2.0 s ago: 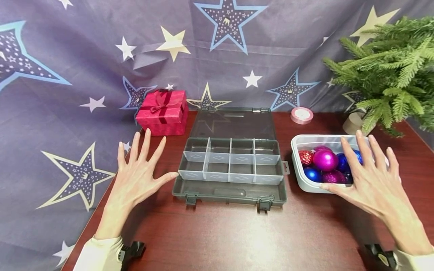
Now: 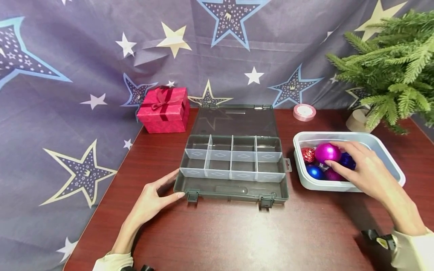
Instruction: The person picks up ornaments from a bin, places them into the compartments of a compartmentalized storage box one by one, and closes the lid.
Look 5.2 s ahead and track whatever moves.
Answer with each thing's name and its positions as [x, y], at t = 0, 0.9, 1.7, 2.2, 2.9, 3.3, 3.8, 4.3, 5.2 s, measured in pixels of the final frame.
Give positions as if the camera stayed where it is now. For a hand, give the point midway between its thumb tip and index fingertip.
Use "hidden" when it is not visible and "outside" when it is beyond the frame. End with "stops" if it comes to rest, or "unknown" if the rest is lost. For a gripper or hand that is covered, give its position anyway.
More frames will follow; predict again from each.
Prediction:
smooth magenta ball ornament: [328, 154] [305, 142] [281, 138] [275, 138] [268, 147] stops
right hand: [323, 154] [303, 143] [277, 136] [272, 136] [268, 138] [274, 138] [301, 142] [328, 149] [341, 157]

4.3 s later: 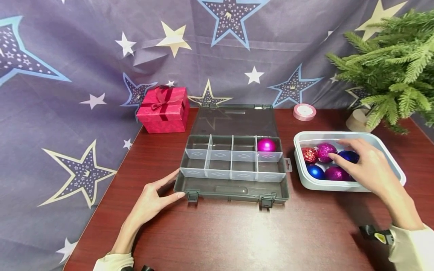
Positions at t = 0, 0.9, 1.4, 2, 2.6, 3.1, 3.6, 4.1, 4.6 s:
glossy dark blue ball ornament: [348, 158] [347, 160] [347, 159] [350, 154] [332, 148] [310, 143] [286, 140] [267, 139] [255, 141]
right hand: [328, 149] [341, 157] [341, 157] [345, 152] [330, 147] [308, 142] [285, 139] [264, 138] [252, 140]

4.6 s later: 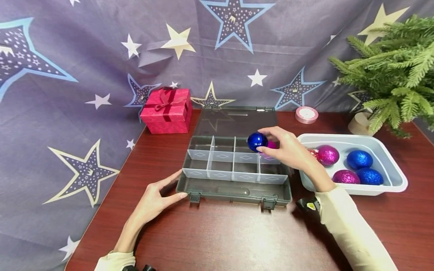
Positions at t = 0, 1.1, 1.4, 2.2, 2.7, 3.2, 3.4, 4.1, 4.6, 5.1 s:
glossy dark blue ball ornament: [257, 142] [245, 149] stops
pink glitter ball ornament: [328, 155] [328, 155] [328, 155] [328, 155] [328, 155] [329, 154] [328, 154] [322, 145] [298, 140] [277, 139]
right hand: [254, 141] [255, 141] [267, 141] [324, 147] [324, 151] [322, 152] [322, 152] [316, 144] [293, 138] [270, 138]

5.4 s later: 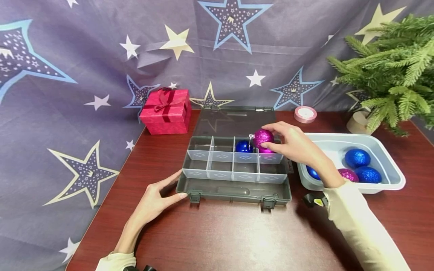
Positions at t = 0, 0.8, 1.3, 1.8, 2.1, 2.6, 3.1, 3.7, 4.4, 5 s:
pink glitter ball ornament: [264, 139] [236, 139] [228, 139] [222, 147] stops
right hand: [258, 137] [231, 136] [222, 136] [225, 136] [235, 136] [267, 134] [299, 140] [305, 150] [301, 154] [312, 149]

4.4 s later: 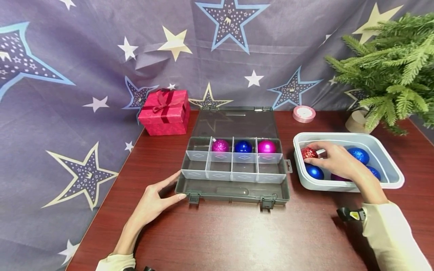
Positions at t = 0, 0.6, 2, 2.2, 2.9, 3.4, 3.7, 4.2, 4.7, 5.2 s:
red and gold ball ornament: [309, 155] [314, 151] [291, 139] [281, 140] [253, 137] [239, 137] [230, 136] [213, 136] [205, 136] [199, 147]
right hand: [300, 154] [310, 149] [288, 139] [277, 139] [249, 137] [235, 136] [226, 135] [209, 135] [200, 135] [199, 135]

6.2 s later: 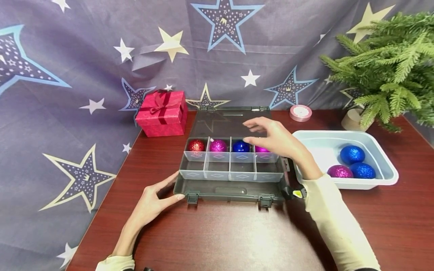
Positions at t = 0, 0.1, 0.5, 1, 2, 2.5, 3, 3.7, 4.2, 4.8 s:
blue glitter ball ornament: [352, 155] [352, 155] [352, 155] [352, 155] [351, 155] [344, 153] [340, 152] [328, 151] [315, 148] [293, 147]
right hand: [240, 133] [247, 135] [277, 139] [314, 144] [345, 150] [342, 151] [334, 148] [324, 149] [312, 146] [290, 146]

